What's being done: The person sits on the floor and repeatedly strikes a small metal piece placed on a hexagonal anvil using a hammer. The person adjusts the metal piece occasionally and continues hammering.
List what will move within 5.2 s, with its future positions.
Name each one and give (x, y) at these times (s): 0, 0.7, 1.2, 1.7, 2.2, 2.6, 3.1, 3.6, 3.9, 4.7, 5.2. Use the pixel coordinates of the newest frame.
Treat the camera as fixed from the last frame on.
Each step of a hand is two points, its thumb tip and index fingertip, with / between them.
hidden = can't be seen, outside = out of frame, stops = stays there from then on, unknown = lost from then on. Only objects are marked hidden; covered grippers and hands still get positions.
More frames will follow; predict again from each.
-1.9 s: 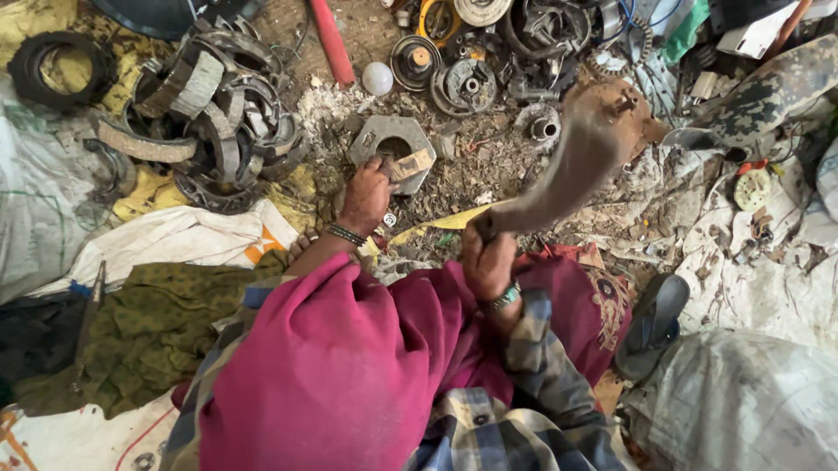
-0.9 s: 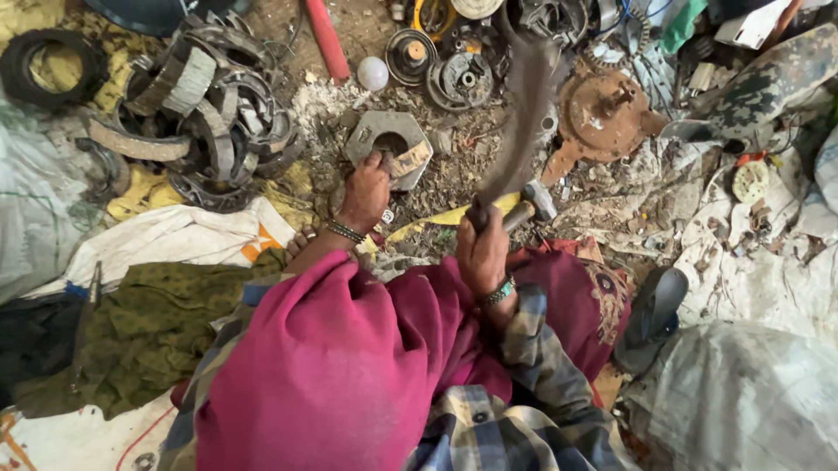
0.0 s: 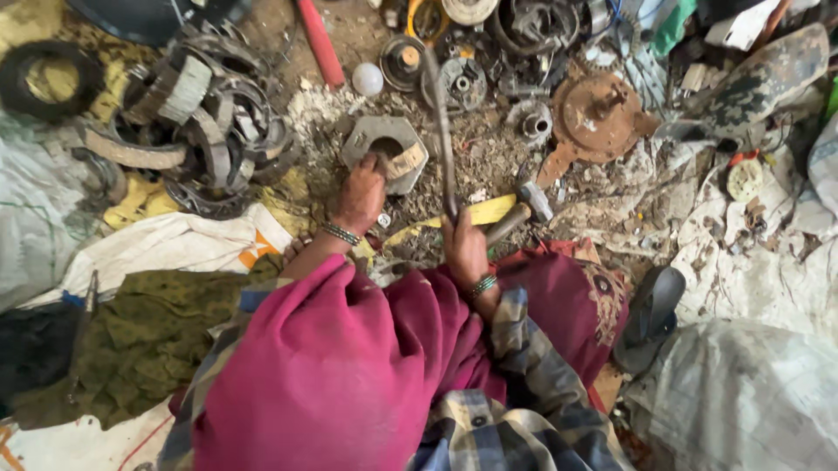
curved metal chopping blade: (443, 137) (483, 170) (519, 145) (471, 181) (473, 179) (490, 141) (488, 172) (496, 151) (458, 136) (447, 142) (440, 142)
curved brake shoe with tan lining: (399, 162) (401, 166) (400, 168) (400, 167) (400, 163) (398, 163) (400, 164) (399, 164) (395, 163) (392, 151) (395, 134)
left hand: (379, 178)/(384, 155) (386, 187)/(383, 169) (384, 187)/(384, 166) (387, 188)/(383, 164) (386, 187)/(385, 163) (384, 187)/(378, 166) (381, 183)/(382, 161) (384, 189)/(382, 162) (382, 187)/(379, 156) (388, 175)/(377, 149) (389, 137)/(391, 135)
right hand: (446, 222)/(459, 209) (455, 223)/(468, 221) (464, 218)/(471, 214) (449, 228)/(461, 223) (455, 223)/(458, 227) (462, 221)/(470, 218) (455, 222)/(464, 218) (461, 216)/(469, 216) (455, 218)/(466, 219) (443, 214)/(451, 221) (434, 219)/(444, 224)

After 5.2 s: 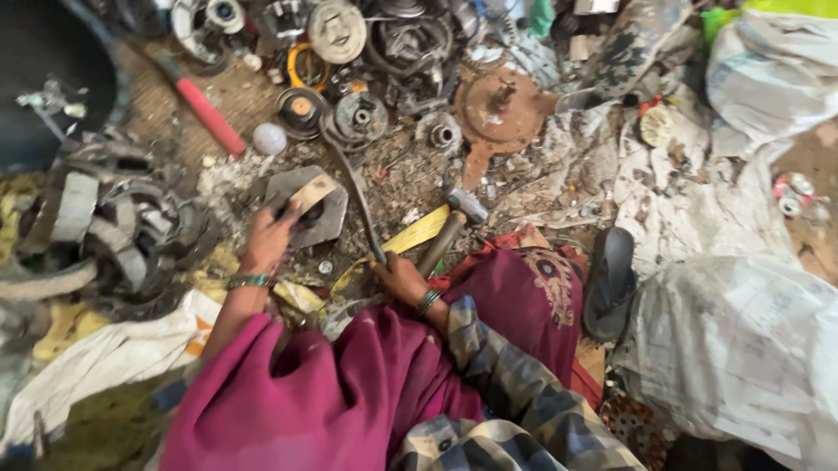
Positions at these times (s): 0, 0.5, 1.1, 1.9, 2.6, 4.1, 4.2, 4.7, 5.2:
curved metal chopping blade: (356, 190) (363, 178) (379, 159) (373, 173) (355, 193) (344, 191) (347, 188) (359, 182) (347, 186)
curved brake shoe with tan lining: (305, 198) (320, 205) (323, 211) (317, 215) (323, 207) (310, 212) (311, 213) (325, 209) (325, 210)
left hand: (299, 203)/(304, 200) (311, 209)/(315, 204) (314, 218)/(315, 213) (298, 217)/(309, 219) (353, 230)/(299, 187) (322, 246)/(323, 243) (321, 244)/(325, 237) (349, 239)/(307, 189) (341, 233)/(303, 202)
right hand: (374, 263)/(387, 263) (379, 259)/(390, 259) (391, 264)/(399, 253) (377, 257)/(384, 252) (374, 263)/(383, 262) (371, 268)/(382, 258) (371, 266)/(381, 258) stops

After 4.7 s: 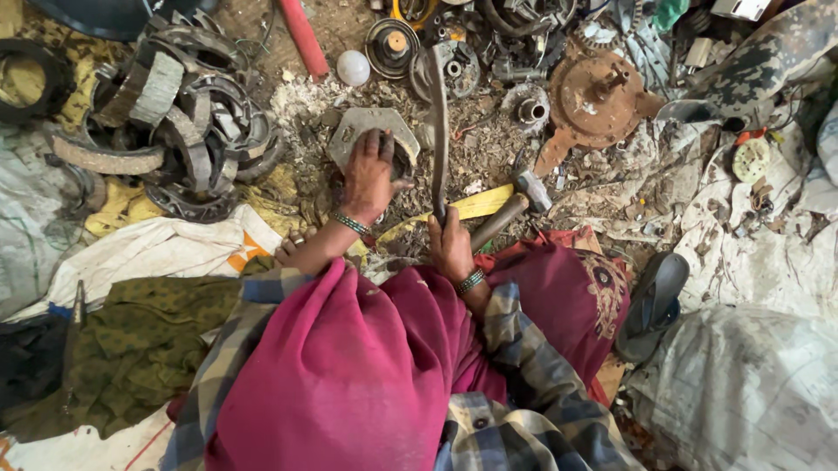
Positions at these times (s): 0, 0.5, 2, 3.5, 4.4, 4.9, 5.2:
curved metal chopping blade: (441, 133) (427, 134) (426, 135) (429, 141) (442, 156) (447, 162) (474, 129)
curved brake shoe with tan lining: (398, 152) (398, 153) (388, 145) (386, 172) (396, 169) stops
left hand: (413, 189)/(387, 126) (408, 182)/(379, 138) (368, 149)/(368, 140) (375, 190)/(373, 161) (388, 187)/(384, 159) (391, 187)/(386, 167) (391, 184)/(382, 176)
right hand: (432, 219)/(442, 214) (432, 219)/(444, 212) (434, 215)/(445, 209) (437, 225)/(449, 219) (442, 244)/(455, 232) (440, 244)/(456, 234) (465, 241)/(475, 232)

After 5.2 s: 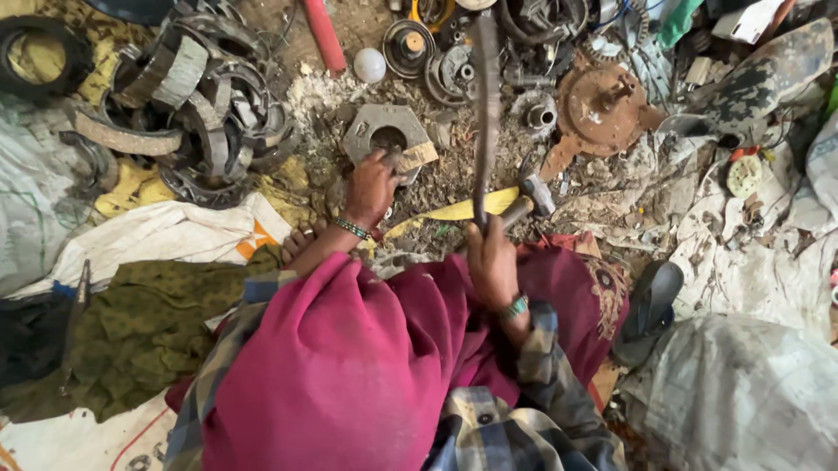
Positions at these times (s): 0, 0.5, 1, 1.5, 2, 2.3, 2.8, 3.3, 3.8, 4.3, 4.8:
curved metal chopping blade: (487, 124) (490, 122) (484, 122) (486, 120) (480, 120) (427, 157) (453, 142) (442, 149) (455, 147) (442, 146) (414, 151)
curved brake shoe with tan lining: (410, 158) (408, 158) (407, 159) (406, 158) (406, 158) (414, 157) (409, 157) (404, 156) (410, 148) (343, 113) (336, 126)
left hand: (400, 177)/(392, 169) (395, 177)/(394, 159) (397, 176)/(392, 159) (395, 178)/(392, 149) (395, 176)/(394, 150) (394, 174)/(397, 165) (395, 173)/(398, 147) (393, 175)/(394, 147) (416, 162)/(411, 135) (344, 109)/(319, 87) (332, 127)/(326, 134)
right hand: (474, 234)/(483, 226) (475, 235)/(483, 231) (474, 236)/(483, 228) (474, 225)/(482, 222) (470, 224)/(481, 220) (445, 223)/(460, 222) (456, 212)/(467, 214) (448, 221)/(461, 219) (453, 217)/(460, 220) (444, 221)/(452, 225) (435, 234)/(444, 223)

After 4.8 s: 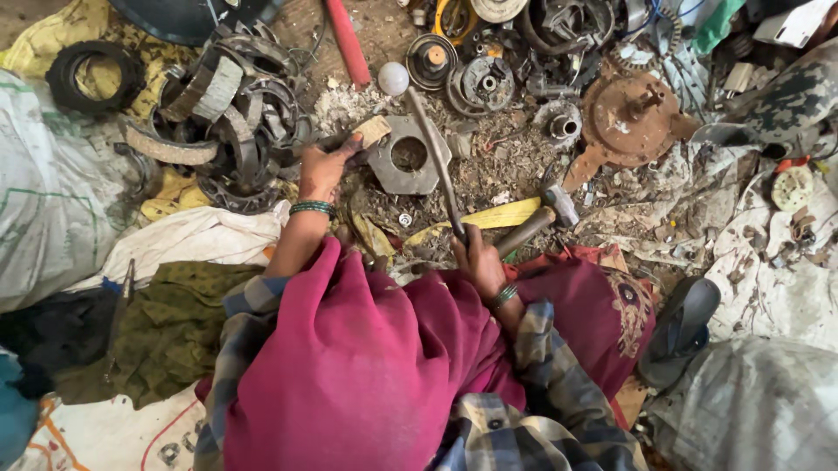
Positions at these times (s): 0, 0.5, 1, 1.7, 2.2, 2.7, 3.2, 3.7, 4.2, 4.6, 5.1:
curved metal chopping blade: (437, 160) (424, 148) (411, 134) (491, 95) (462, 82) (442, 85) (446, 81) (434, 89) (398, 104) (410, 146) (383, 138)
left hand: (358, 136)/(353, 142) (356, 148)/(355, 144) (359, 144)/(354, 147) (355, 142)/(353, 140) (356, 141)/(353, 142) (351, 141)/(347, 141) (351, 143)/(347, 142) (352, 146)/(349, 145) (352, 147)/(349, 147) (347, 142)/(346, 139) (343, 145)/(341, 140)
right hand: (455, 242)/(465, 231) (442, 233)/(453, 219) (431, 224)/(444, 212) (440, 201)/(453, 190) (440, 193)/(455, 182) (436, 189)/(451, 177) (439, 177)/(452, 169) (442, 195)/(455, 192) (424, 203)/(440, 191) (423, 198)/(438, 195) (413, 201)/(428, 195)

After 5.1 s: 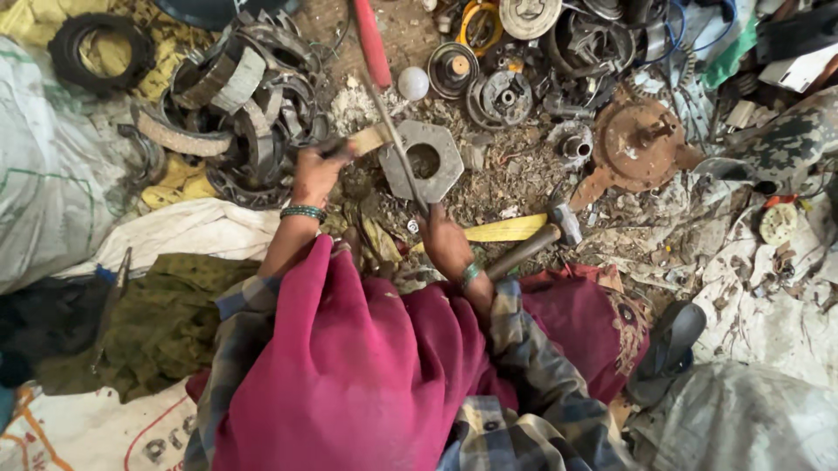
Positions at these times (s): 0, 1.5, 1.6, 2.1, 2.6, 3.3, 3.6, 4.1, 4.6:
curved metal chopping blade: (397, 147) (465, 174) (470, 170) (469, 184) (457, 178) (492, 157) (478, 166) (466, 161) (449, 167)
curved brake shoe with tan lining: (361, 141) (418, 165) (424, 181) (425, 178) (422, 181) (423, 194) stops
left hand: (354, 149)/(351, 144) (410, 185)/(402, 161) (420, 195)/(413, 172) (415, 202)/(408, 178) (411, 203)/(408, 186) (408, 212)/(404, 187) (410, 213)/(421, 196) (410, 209)/(416, 199) (411, 209)/(406, 206)
right hand: (422, 212)/(437, 207) (460, 252)/(470, 249) (464, 252)/(474, 248) (465, 252)/(481, 249) (462, 249)/(475, 243) (477, 244)/(488, 243) (468, 242)/(475, 241) (460, 242)/(472, 234) (455, 241)/(467, 235)

